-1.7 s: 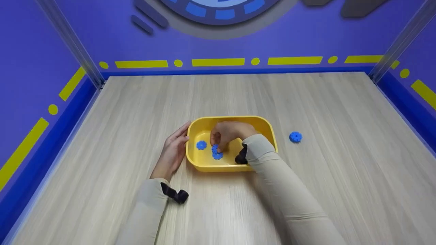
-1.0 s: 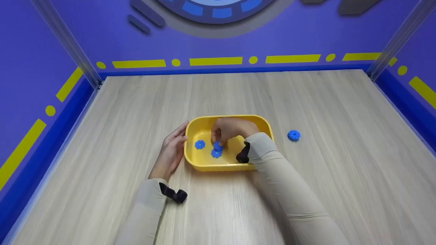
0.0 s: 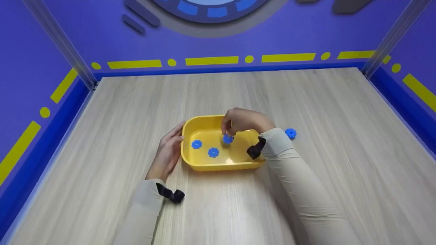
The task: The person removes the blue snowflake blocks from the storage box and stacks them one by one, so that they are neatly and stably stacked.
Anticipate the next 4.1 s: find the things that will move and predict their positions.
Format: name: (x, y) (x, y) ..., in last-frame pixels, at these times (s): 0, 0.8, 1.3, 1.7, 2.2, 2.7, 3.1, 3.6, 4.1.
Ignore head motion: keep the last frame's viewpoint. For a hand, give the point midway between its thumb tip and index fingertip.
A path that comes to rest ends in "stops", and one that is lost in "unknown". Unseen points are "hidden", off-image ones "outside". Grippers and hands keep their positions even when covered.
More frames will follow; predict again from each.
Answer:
blue snowflake block: (228, 139) (247, 132) (259, 128) (269, 128) (284, 130) (289, 130) stops
right hand: (230, 138) (249, 131) (262, 128) (272, 127) (287, 130) (294, 130) stops

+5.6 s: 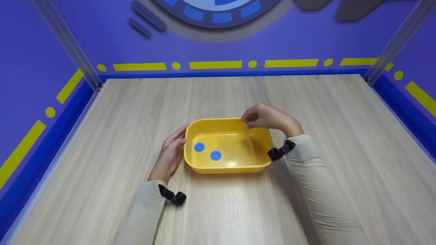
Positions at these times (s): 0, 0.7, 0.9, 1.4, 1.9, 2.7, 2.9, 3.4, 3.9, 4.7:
blue snowflake block: (215, 156) (215, 156) (215, 156) (215, 156) (216, 155) (215, 152) (215, 152) (215, 149) (216, 146) (229, 137)
right hand: (246, 128) (220, 149) (217, 153) (218, 156) (218, 157) (217, 153) (217, 154) (217, 149) (219, 146) (231, 136)

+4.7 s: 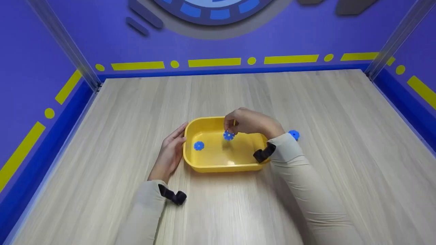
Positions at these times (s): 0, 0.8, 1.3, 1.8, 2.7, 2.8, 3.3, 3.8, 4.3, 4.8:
blue snowflake block: (229, 135) (253, 130) (268, 129) (279, 132) (294, 133) stops
right hand: (231, 134) (257, 129) (271, 128) (283, 131) (299, 132) (300, 132) (300, 133) (300, 131) (289, 123) (267, 118)

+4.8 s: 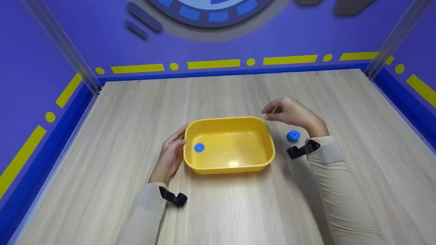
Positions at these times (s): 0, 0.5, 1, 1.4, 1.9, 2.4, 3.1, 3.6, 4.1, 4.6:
blue snowflake block: (199, 148) (199, 148) (199, 148) (199, 148) (199, 148) (202, 149) (209, 147) (213, 144) (219, 138) (229, 132)
right hand: (267, 119) (236, 128) (218, 140) (207, 146) (203, 150) (206, 150) (211, 147) (216, 144) (222, 136) (232, 132)

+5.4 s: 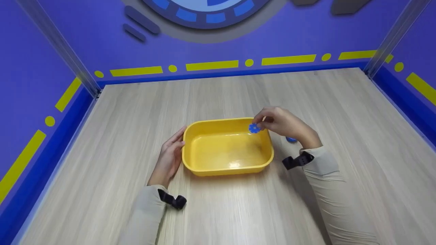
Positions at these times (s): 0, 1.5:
blue snowflake block: (254, 128) (290, 131)
right hand: (258, 128) (295, 131)

